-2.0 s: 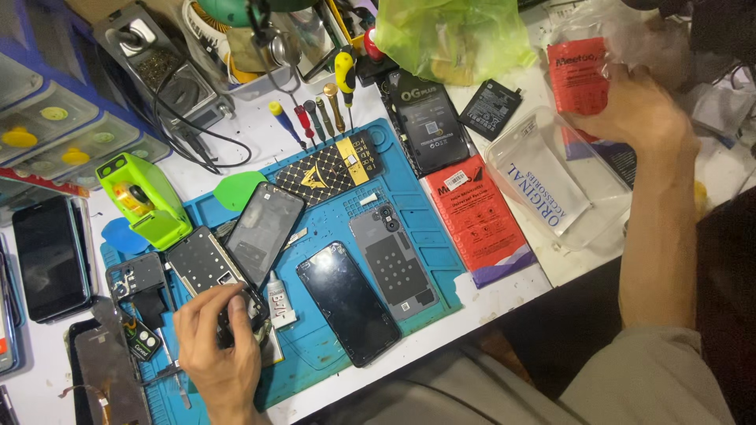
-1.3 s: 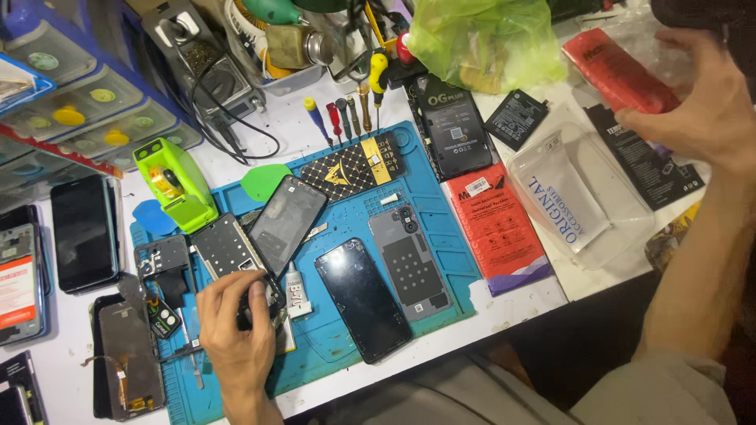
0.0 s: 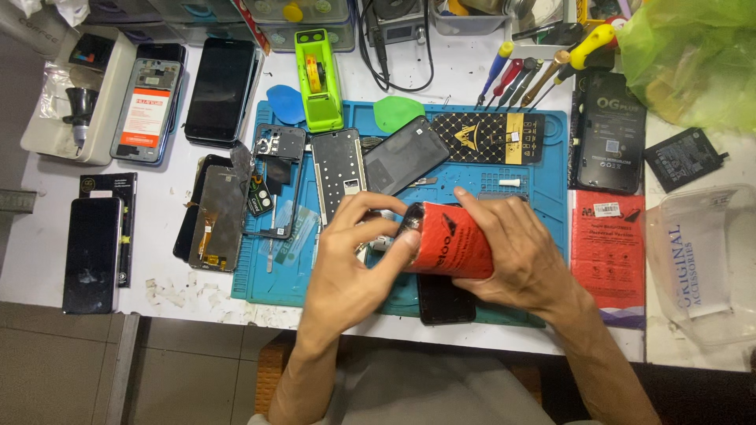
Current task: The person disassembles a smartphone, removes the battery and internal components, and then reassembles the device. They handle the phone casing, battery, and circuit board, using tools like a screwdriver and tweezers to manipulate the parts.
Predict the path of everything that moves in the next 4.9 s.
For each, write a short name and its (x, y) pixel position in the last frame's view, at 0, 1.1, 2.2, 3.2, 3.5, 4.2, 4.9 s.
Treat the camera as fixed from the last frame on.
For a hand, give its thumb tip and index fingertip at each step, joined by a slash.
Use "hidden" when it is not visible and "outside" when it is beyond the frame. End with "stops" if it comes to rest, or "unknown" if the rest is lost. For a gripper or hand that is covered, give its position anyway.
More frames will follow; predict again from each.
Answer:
red Meetoo pouch: (455, 241) (588, 221) (586, 242) stops
opened phone with yellow-edged battery: (390, 234) (392, 222) (439, 256) (402, 271) (419, 251) (482, 246) (546, 266)
left hand: (412, 239)/(410, 247) (364, 196)/(344, 176) (409, 214)/(418, 189) (391, 256)/(391, 254) (428, 280)/(426, 254) (469, 290)/(469, 298) (570, 319)/(519, 324)
right hand: (447, 276)/(458, 202) (539, 247)/(653, 203) (473, 261)/(410, 262) (414, 275)/(381, 240) (453, 261)/(410, 238) (509, 284)/(441, 234) (571, 311)/(507, 253)

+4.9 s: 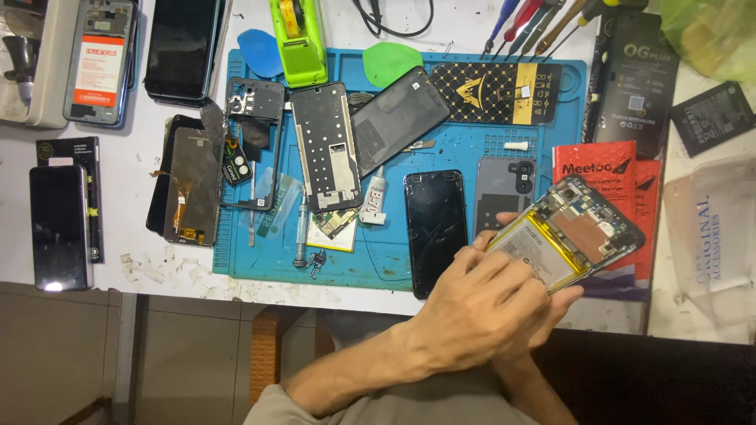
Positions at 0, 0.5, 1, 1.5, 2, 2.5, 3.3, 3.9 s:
opened phone with yellow-edged battery: (558, 242) (542, 245) (504, 239) (532, 234) (553, 230) (523, 218) (523, 217) (551, 214)
left hand: (583, 302)/(525, 307) (539, 297)/(515, 309) (521, 290)/(487, 305) (531, 295)/(499, 308) (525, 291)/(506, 295) (507, 281)/(489, 295) (522, 260)/(500, 262) (537, 270)/(544, 262)
right hand: (583, 291)/(513, 224) (578, 291)/(504, 228) (526, 262)/(460, 231) (571, 258)/(507, 186) (585, 268)/(543, 181) (570, 248)/(520, 170) (560, 238)/(546, 178) (545, 234)/(540, 166)

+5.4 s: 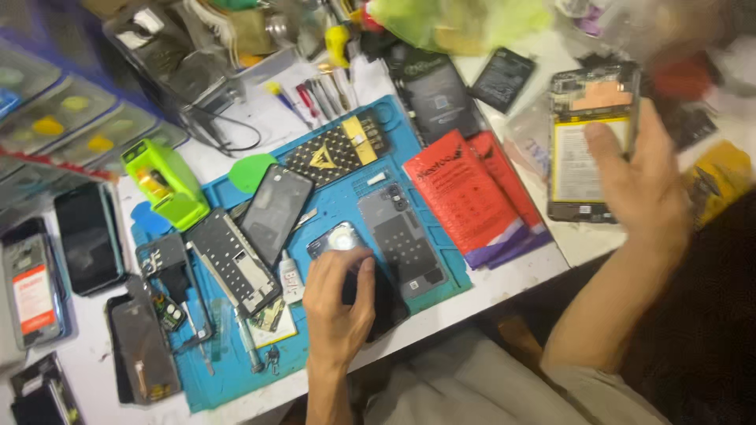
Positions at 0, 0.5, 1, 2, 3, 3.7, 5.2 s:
opened phone with yellow-edged battery: (591, 144) (582, 130) (575, 118) hidden hidden hidden hidden
perforated metal phone midframe: (234, 262) (234, 262) (234, 262) (234, 254) (352, 229) (339, 248) (343, 252)
left hand: (366, 265)/(372, 265) (333, 272)/(337, 266) (333, 270)/(338, 264) (256, 281)/(208, 273) (325, 277)/(327, 255) (290, 265)/(317, 289) (301, 281)/(306, 243)

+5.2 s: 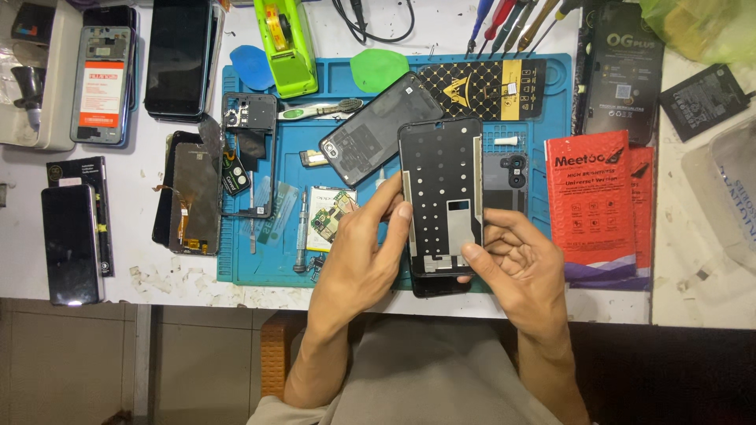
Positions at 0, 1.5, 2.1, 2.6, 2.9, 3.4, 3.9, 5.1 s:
perforated metal phone midframe: (443, 197) (294, 206) (289, 218) stops
grey back cover with dotted pad: (506, 191) (506, 191) (506, 191) (506, 214) (518, 212) (551, 203) outside outside
left hand: (411, 210)/(422, 172) (251, 189)/(269, 192) (254, 202)/(254, 185) (482, 218)/(490, 170) (469, 179)/(505, 143) (519, 156)/(528, 143) (530, 162)/(532, 137) (495, 189)/(498, 164)
right hand: (465, 252)/(471, 220) (440, 253)/(470, 208) (475, 234)/(530, 180) (483, 269)/(522, 186) (484, 268)/(524, 189) (528, 237)/(564, 185) outside (709, 159)/outside

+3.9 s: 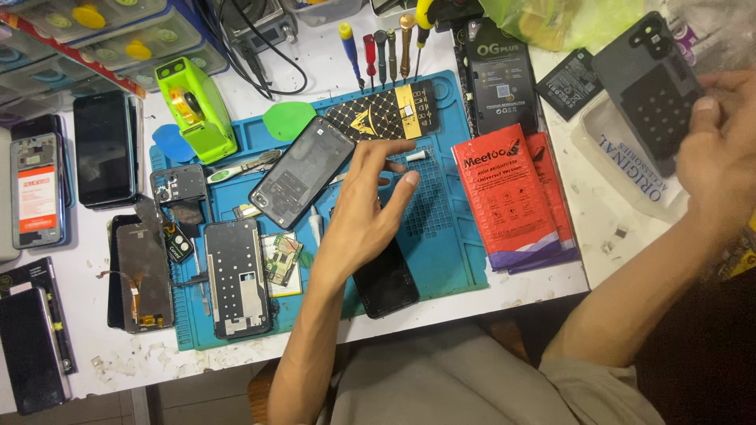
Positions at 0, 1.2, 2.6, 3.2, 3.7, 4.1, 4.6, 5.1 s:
grey back cover with dotted pad: (653, 94) (632, 91) (658, 98) stops
blue phone with cracked screen: (384, 274) (384, 274) (384, 274) (362, 254) (379, 245) (454, 224) (387, 250) (399, 220)
white glue tube: (315, 227) (315, 227) (315, 227) (315, 227) (328, 234) (408, 188) stops
left hand: (414, 178)/(417, 155) (396, 208)/(399, 184) (303, 247)/(307, 256) (308, 278)/(300, 270) (318, 252)/(317, 249) (324, 224)/(316, 210) (364, 228)/(375, 211) (388, 258)/(358, 203)
right hand: (710, 115)/(709, 87) (588, 135)/(655, 107) (556, 135)/(559, 121) (353, 284)/(378, 196) (383, 248)/(396, 215) (437, 222)/(429, 228) (419, 226)/(413, 249) (434, 205)/(434, 224)

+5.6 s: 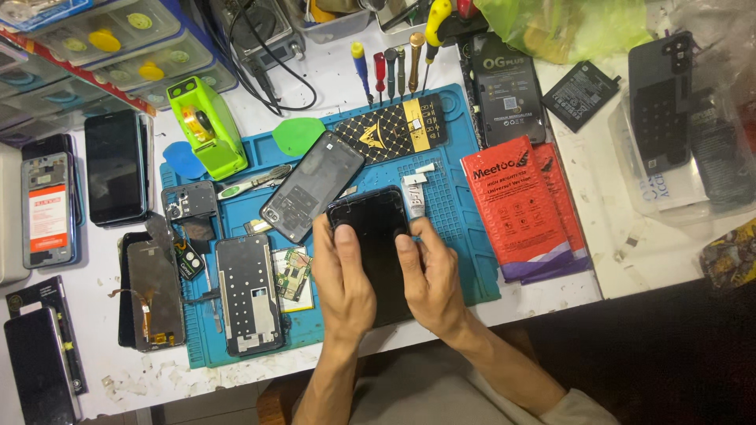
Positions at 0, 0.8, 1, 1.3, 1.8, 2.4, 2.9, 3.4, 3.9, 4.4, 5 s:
blue phone with cracked screen: (374, 257) (342, 235) (337, 238) (345, 228) (359, 239) (369, 243) (392, 245) (414, 239) (410, 229) (418, 223) (506, 202)
black phone battery: (580, 96) (580, 96) (580, 96) (580, 96) (580, 96) (591, 80) (574, 67) (440, 210) (425, 219) (419, 226) (504, 206)
green plastic bag: (565, 29) (565, 29) (565, 29) (565, 29) (565, 29) (565, 29) (559, 16) (561, 56) stops
left hand: (337, 238)/(361, 231) (292, 227)/(326, 239) (287, 232)/(322, 241) (324, 213)/(339, 203) (318, 234)/(345, 232) (342, 225)/(353, 200) (366, 226)/(380, 207) (382, 216)/(407, 209) (403, 220)/(404, 206) (407, 225)/(414, 209) (393, 232)/(401, 214)
right hand: (410, 241)/(401, 251) (370, 291)/(374, 297) (367, 284)/(375, 305) (396, 260)/(395, 300) (440, 240)/(434, 240) (553, 96)/(563, 87) (581, 87)/(593, 32) (451, 203)/(461, 173) (424, 218)/(449, 179) (407, 265)/(420, 181) (485, 229)/(514, 172)

